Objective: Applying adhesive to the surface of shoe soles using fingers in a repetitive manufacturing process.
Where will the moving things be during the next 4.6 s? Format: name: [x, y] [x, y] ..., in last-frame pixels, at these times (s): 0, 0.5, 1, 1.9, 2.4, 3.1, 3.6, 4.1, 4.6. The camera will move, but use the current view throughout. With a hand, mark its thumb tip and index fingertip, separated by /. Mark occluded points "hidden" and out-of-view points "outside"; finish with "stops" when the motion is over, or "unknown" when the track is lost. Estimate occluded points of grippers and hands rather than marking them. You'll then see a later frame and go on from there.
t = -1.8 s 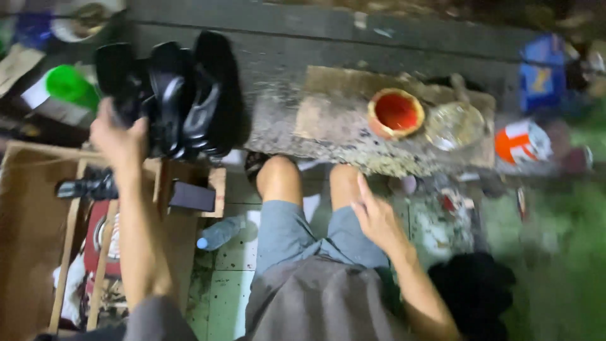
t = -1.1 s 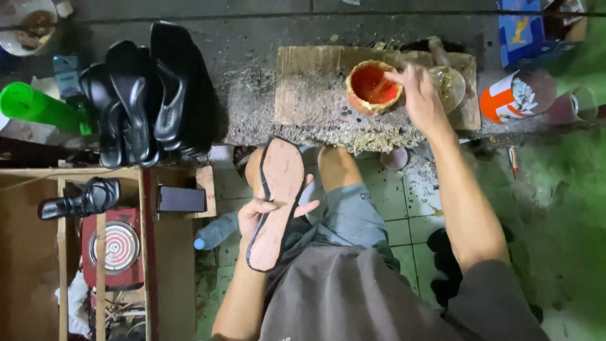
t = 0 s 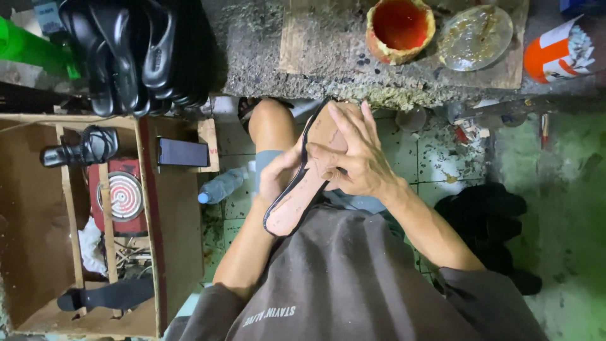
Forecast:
black sandal sole with tan underside: [303, 170] [306, 149] [304, 129] [294, 144] [300, 149] [317, 164] [317, 164] [312, 157] [295, 146]
left hand: [297, 150]/[319, 121] [292, 126]/[313, 109] [284, 105]/[326, 100] [269, 125]/[309, 116] [269, 147]/[312, 103] [289, 185]/[317, 125] [295, 178]/[322, 120] [285, 160]/[316, 112] [270, 128]/[290, 102]
right hand: [319, 179]/[305, 148] [322, 198]/[312, 177] [307, 214]/[296, 186] [334, 146]/[334, 87] outside/[410, 2] [335, 146]/[340, 99] [336, 163]/[322, 128] [345, 121]/[329, 99] [426, 8]/[400, 19]

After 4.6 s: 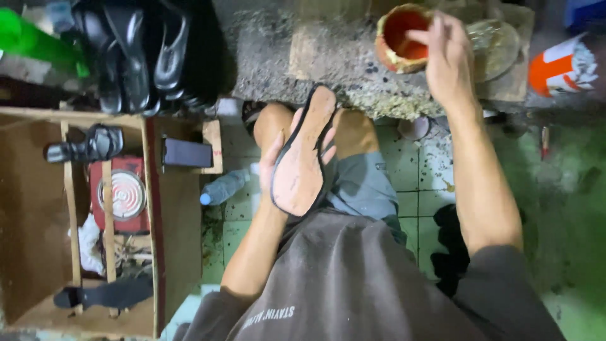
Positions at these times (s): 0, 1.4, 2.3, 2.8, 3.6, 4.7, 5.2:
black sandal sole with tan underside: [304, 152] [320, 133] [321, 150] [317, 159] [288, 181] hidden hidden
left hand: [280, 133]/[301, 108] [307, 109]/[333, 96] [304, 154]/[314, 123] [302, 170]/[313, 133] [288, 181]/[307, 163] [283, 150]/[285, 149] [285, 150]/[287, 148]
right hand: [439, 23]/[412, 32] [319, 193]/[297, 180] [333, 126]/[350, 93] [319, 132]/[333, 97] [326, 182]/[318, 155] unknown

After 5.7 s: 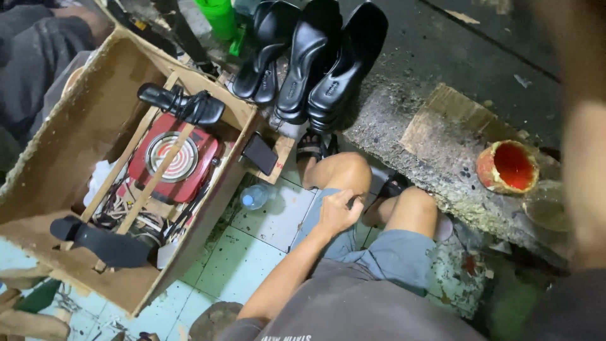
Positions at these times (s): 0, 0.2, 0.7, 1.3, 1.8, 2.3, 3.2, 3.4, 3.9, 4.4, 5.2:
black sandal sole with tan underside: [348, 57] [348, 57] [348, 57] [348, 57] [348, 66] [370, 197] [414, 245] [414, 248] [408, 241] [406, 230] [418, 234]
left hand: [358, 199]/[358, 201] [327, 180]/[332, 178] [316, 64]/[303, 50] [272, 75]/[263, 52] [360, 84]/[352, 65] [347, 170]/[390, 169] [405, 220]/[423, 209] [406, 223]/[421, 205] [404, 209]/[420, 204] [399, 200]/[410, 184] [410, 203]/[426, 194]
right hand: outside [440, 137]/[475, 140] [407, 248]/[428, 222] [408, 255]/[423, 232] [400, 246]/[414, 220] [542, 176]/[579, 167] [427, 252]/[451, 214] [425, 241]/[447, 205] [411, 252]/[409, 220] [514, 159]/[541, 156] [427, 243]/[442, 207]

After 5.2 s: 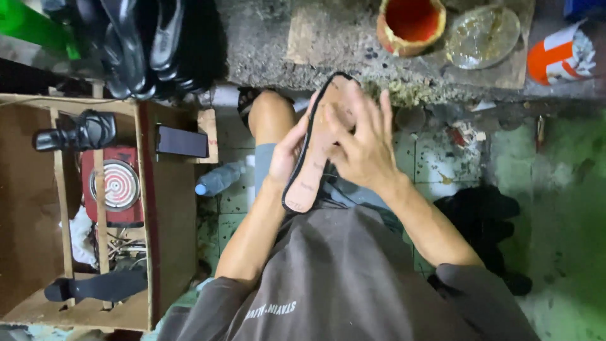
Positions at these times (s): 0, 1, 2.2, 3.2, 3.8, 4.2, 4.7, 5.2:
black sandal sole with tan underside: [320, 142] [325, 127] [318, 116] [293, 147] [293, 156] [298, 157] [292, 144] [299, 121]
left hand: [303, 114]/[319, 95] [313, 100]/[335, 91] [304, 85]/[314, 63] [283, 139]/[315, 101] [287, 148]/[318, 98] [287, 157]/[312, 120] [284, 133]/[306, 95] [277, 117]/[299, 88]
right hand: [322, 148]/[325, 103] [329, 172]/[318, 138] [316, 173]/[305, 147] [412, 0]/outside [320, 142]/[331, 101] [326, 142]/[317, 107] [322, 130]/[314, 113] outside

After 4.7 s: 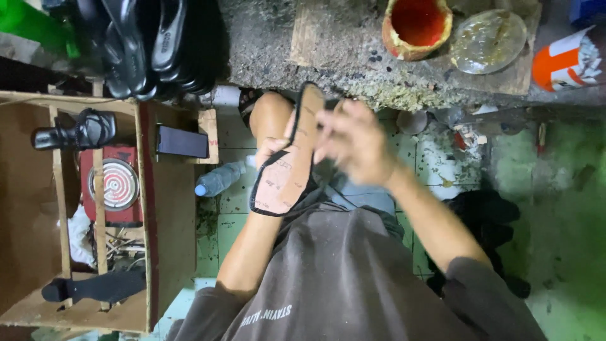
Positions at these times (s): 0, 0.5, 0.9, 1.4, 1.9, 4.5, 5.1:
black sandal sole with tan underside: [292, 152] [298, 129] [318, 126] [322, 125] [323, 127] hidden hidden
black sandal sole with tan underside: [112, 47] [112, 47] [112, 47] [112, 47] [112, 47] [112, 47] [105, 23]
left hand: [285, 142]/[306, 105] [277, 127]/[299, 98] [304, 133]/[313, 97] [311, 121]/[322, 88] [315, 119]/[327, 95] [252, 127]/[256, 125] [120, 44]/[107, 26]
right hand: [322, 141]/[314, 124] [454, 6]/[431, 5] [323, 159]/[317, 119] [321, 172]/[308, 136] [310, 195]/[293, 165] outside [315, 176]/[316, 146]

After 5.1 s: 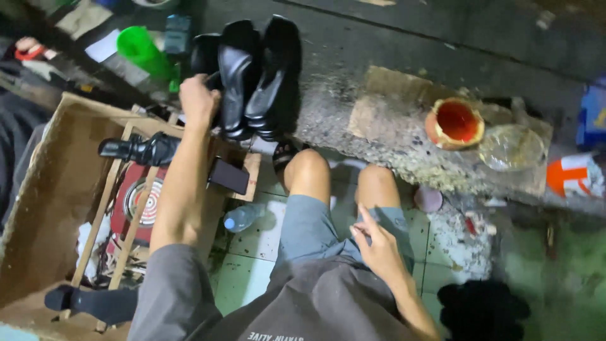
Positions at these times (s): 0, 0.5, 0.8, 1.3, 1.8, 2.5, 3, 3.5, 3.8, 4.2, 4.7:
black sandal sole with tan underside: [205, 76] [256, 187] [346, 212] [366, 225] [365, 227] [365, 206] [375, 198] [365, 191] [366, 193] [340, 179] [363, 216]
left hand: [211, 92]/[205, 78] [259, 133]/[264, 144] [343, 204]/[369, 177] [355, 227]/[371, 183] [365, 228]/[380, 181] [356, 178]/[375, 167] [369, 166]/[390, 163] [358, 164]/[383, 164] [362, 165]/[378, 158] [328, 168]/[339, 157] [355, 205]/[375, 177]
right hand: [355, 232]/[359, 206] [469, 130]/[495, 114] [477, 113]/[457, 132] [418, 234]/[403, 210] [386, 221]/[383, 187] [368, 240]/[364, 216] [365, 244]/[358, 214] [361, 252]/[350, 224] [360, 253]/[351, 222] [370, 235]/[408, 187] [468, 116]/[478, 103]

